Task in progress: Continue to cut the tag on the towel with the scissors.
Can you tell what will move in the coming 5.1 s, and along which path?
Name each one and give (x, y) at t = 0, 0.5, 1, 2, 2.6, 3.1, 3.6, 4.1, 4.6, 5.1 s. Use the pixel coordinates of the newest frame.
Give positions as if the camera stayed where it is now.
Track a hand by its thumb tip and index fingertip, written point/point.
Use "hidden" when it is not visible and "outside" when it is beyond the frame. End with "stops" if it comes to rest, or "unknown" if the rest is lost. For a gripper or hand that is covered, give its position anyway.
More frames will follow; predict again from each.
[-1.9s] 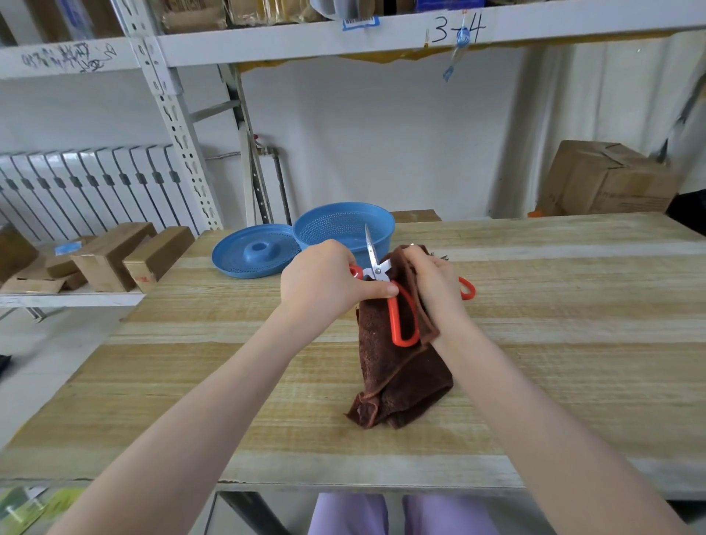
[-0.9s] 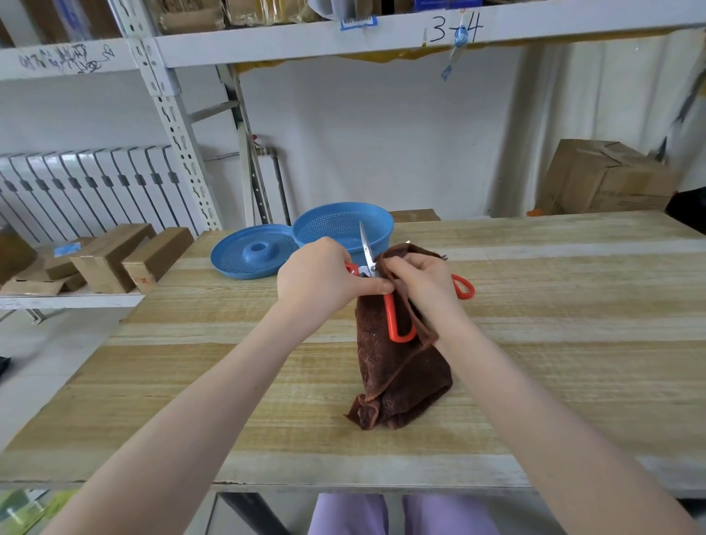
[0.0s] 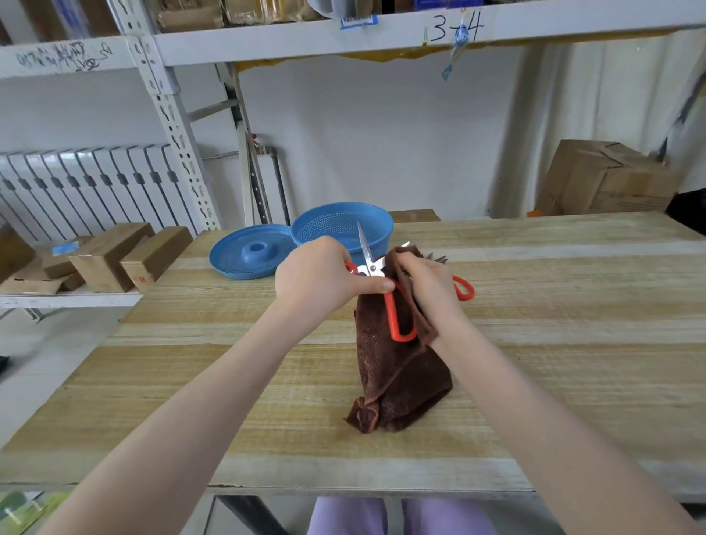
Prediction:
red-handled scissors: (376, 275) (377, 275) (379, 274) (380, 274) (376, 273) (374, 274) (364, 285) (370, 292) stops
brown towel with white tag: (398, 356) (399, 358) (398, 354) (398, 355) (401, 353) (399, 351) (409, 337) (417, 337) stops
left hand: (395, 283)/(332, 276) (396, 284)/(333, 277) (399, 282)/(336, 277) (398, 284)/(336, 278) (396, 280)/(333, 276) (396, 284)/(330, 278) (384, 295)/(323, 286) (388, 307)/(325, 290) (389, 304)/(328, 287) (389, 310)/(329, 295)
right hand: (386, 262)/(386, 274) (386, 266)/(388, 279) (390, 255)/(385, 265) (393, 257)/(384, 267) (388, 261)/(381, 271) (395, 253)/(389, 259) (392, 266)/(378, 263) (412, 267)/(420, 275) (400, 265)/(397, 275) (406, 271)/(412, 281)

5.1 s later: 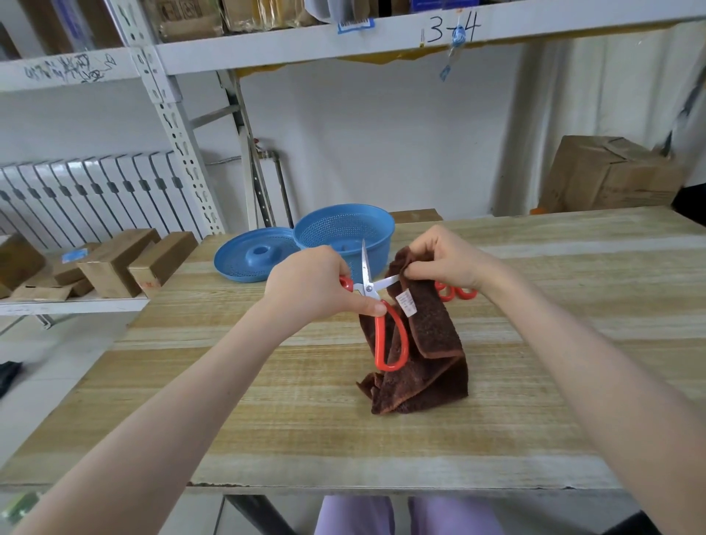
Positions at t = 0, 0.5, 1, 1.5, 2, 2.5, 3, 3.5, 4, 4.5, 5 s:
red-handled scissors: (371, 295) (361, 299) (357, 294) (362, 299) (362, 293) (363, 293) (362, 295) (363, 291) (358, 295) (329, 276) (329, 259)
brown towel with white tag: (420, 341) (418, 345) (411, 343) (414, 350) (416, 344) (414, 346) (416, 345) (414, 345) (416, 342) (410, 338) (404, 370)
left hand: (389, 311)/(330, 296) (379, 316)/(317, 297) (375, 310)/(313, 292) (379, 315)/(322, 298) (379, 311)/(317, 290) (380, 309)/(319, 290) (378, 311)/(317, 291) (380, 309)/(317, 286) (374, 315)/(310, 291) (349, 287)/(289, 283) (352, 262)/(294, 272)
right hand: (406, 272)/(412, 281) (405, 277)/(406, 287) (388, 275)/(380, 283) (392, 282)/(392, 290) (402, 274)/(401, 286) (398, 274)/(399, 285) (398, 272)/(400, 283) (393, 275)/(400, 283) (400, 270)/(404, 281) (400, 257)/(396, 273) (380, 252)/(379, 242)

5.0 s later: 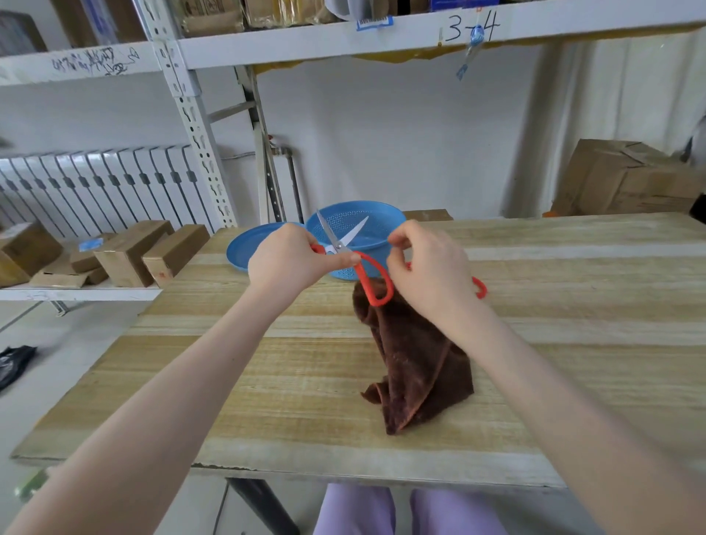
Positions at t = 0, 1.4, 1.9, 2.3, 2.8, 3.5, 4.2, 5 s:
red-handled scissors: (342, 252) (362, 247) (347, 262) (359, 280) (373, 288) (378, 287) (385, 289) (384, 289)
brown towel with white tag: (416, 359) (416, 359) (416, 359) (420, 334) (401, 350) (404, 351) (410, 353) (416, 353)
left hand: (365, 255)/(308, 263) (360, 247)/(354, 256) (373, 261)/(331, 275) (377, 297)/(327, 285) (393, 308)/(343, 288) (399, 308)/(351, 293) (409, 309)/(357, 294) (409, 307)/(358, 295)
right hand: (393, 246)/(392, 236) (392, 248)/(384, 252) (400, 289)/(394, 294) (429, 264)/(414, 269) (381, 285)/(371, 286) (384, 280)/(378, 280) stops

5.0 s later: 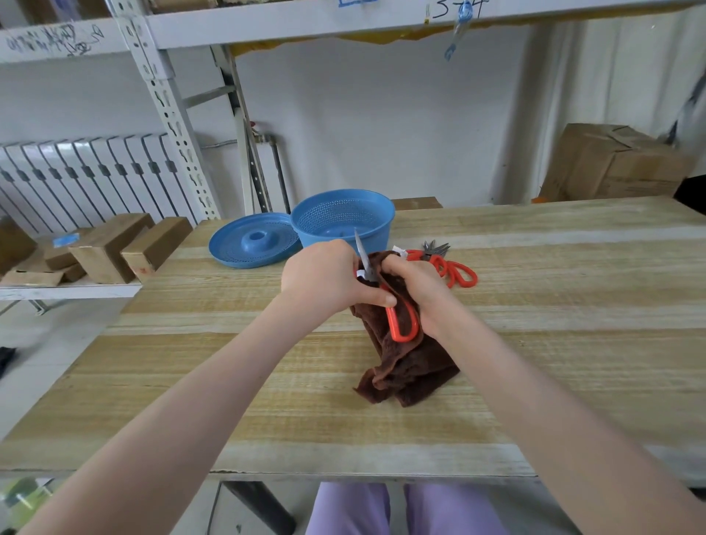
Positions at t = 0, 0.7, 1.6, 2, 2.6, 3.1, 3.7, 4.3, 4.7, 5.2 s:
red-handled scissors: (373, 281) (371, 283) (372, 279) (372, 276) (370, 275) (370, 273) (363, 270) (354, 264) (363, 263) (362, 267)
brown towel with white tag: (406, 349) (405, 349) (406, 344) (405, 343) (405, 341) (405, 341) (402, 336) (401, 330) (406, 339) (401, 342)
left hand: (399, 300)/(346, 288) (395, 302)/(342, 291) (400, 292)/(353, 286) (399, 289)/(353, 281) (395, 290)/(344, 282) (397, 289)/(352, 281) (393, 282)/(339, 277) (384, 278)/(327, 271) (390, 282)/(337, 273) (391, 284)/(343, 275)
right hand: (376, 272)/(366, 277) (377, 280)/(373, 283) (376, 271)/(368, 275) (375, 268)/(370, 272) (378, 270)/(377, 273) (375, 269)/(367, 270) (390, 259)/(379, 265) (386, 266)/(375, 269) (364, 266)/(353, 263) (366, 252)/(357, 258)

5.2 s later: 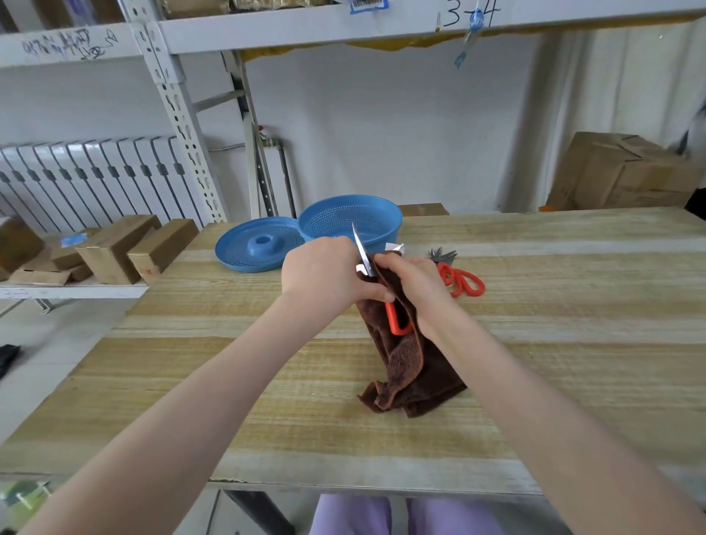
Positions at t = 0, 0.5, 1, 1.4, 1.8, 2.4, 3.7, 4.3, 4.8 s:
left hand: (400, 292)/(351, 282) (396, 299)/(345, 285) (397, 300)/(345, 289) (399, 297)/(347, 286) (397, 298)/(347, 287) (398, 294)/(344, 282) (391, 280)/(332, 272) (399, 289)/(345, 276) (400, 296)/(351, 284)
right hand: (374, 259)/(365, 266) (376, 271)/(372, 277) (375, 268)/(372, 272) (373, 264)/(365, 270) (378, 268)/(374, 275) (374, 264)/(375, 274) (381, 266)/(373, 277) (389, 264)/(370, 267) (382, 263)/(381, 267)

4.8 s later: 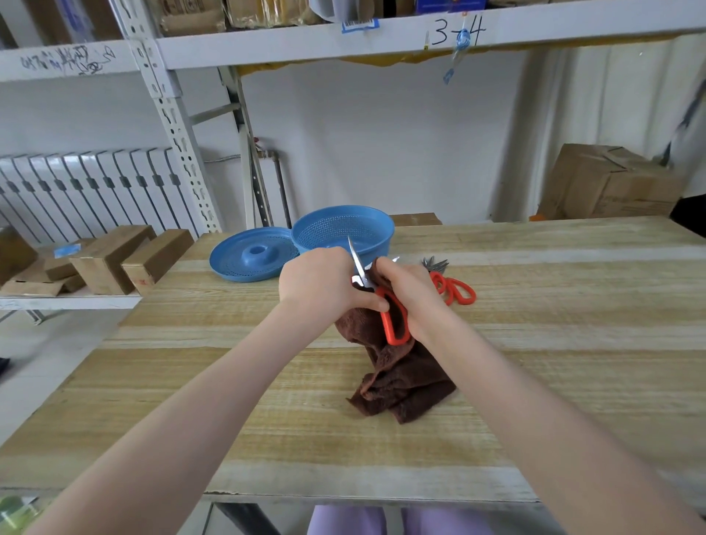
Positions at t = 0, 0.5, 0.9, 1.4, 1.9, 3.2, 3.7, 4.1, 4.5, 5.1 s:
red-handled scissors: (367, 286) (363, 283) (362, 283) (366, 284) (361, 283) (359, 274) stops
left hand: (391, 305)/(342, 294) (388, 303)/(332, 289) (388, 303)/(331, 288) (393, 302)/(341, 291) (389, 301)/(333, 290) (385, 290)/(336, 283) (382, 288)/(331, 281) stops
right hand: (373, 273)/(372, 277) (371, 277)/(378, 288) (369, 277)/(365, 285) (369, 272)/(373, 281) (375, 273)/(369, 281) (360, 261)/(353, 268) (358, 260)/(353, 268) (359, 259)/(355, 269) (364, 262)/(359, 270) (361, 264)/(356, 268)

